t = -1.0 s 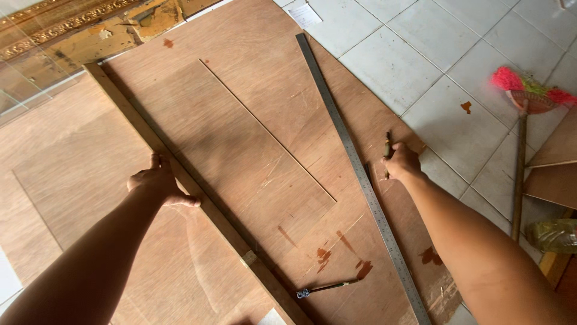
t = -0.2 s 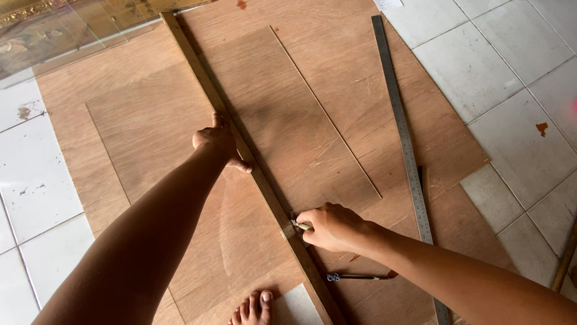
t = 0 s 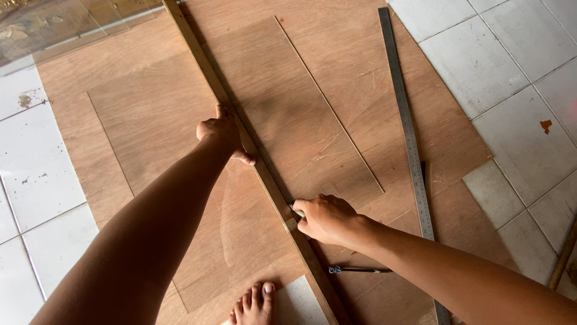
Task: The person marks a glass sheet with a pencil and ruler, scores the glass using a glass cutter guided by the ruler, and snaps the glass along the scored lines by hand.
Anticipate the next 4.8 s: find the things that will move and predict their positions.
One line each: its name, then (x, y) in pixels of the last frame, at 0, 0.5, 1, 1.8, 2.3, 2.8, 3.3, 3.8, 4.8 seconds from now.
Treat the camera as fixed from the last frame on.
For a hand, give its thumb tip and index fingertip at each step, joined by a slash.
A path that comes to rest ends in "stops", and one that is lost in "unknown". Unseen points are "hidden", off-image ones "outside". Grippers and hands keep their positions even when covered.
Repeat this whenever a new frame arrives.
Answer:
long wooden straightedge: (250, 150) (249, 151) (254, 153) (236, 128) (235, 125) (234, 124) (234, 123) (249, 150) (245, 144)
glass cutter: (300, 213) (311, 236) (259, 151) hidden hidden hidden hidden (241, 120) (310, 215)
right hand: (305, 217)/(299, 213) (317, 245)/(310, 236) (264, 160)/(265, 160) (204, 38)/(209, 42) (206, 40)/(207, 41) (207, 40)/(209, 41) (206, 45)/(204, 42) (243, 129)/(246, 131) (309, 225)/(324, 228)

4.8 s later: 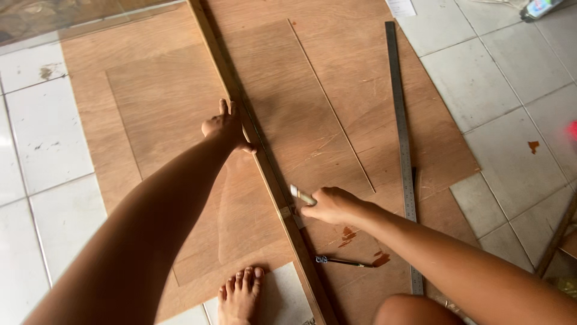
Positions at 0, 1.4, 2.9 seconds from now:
long wooden straightedge: (250, 133) (397, 109) (397, 109)
glass cutter: (306, 198) (424, 162) (424, 162)
clear glass sheet: (238, 137) (244, 140) (254, 145)
left hand: (256, 158)/(232, 106) (190, 178)/(165, 170) (134, 184)/(153, 193)
right hand: (304, 209)/(318, 215) (360, 147)/(372, 134) (355, 130)/(351, 147)

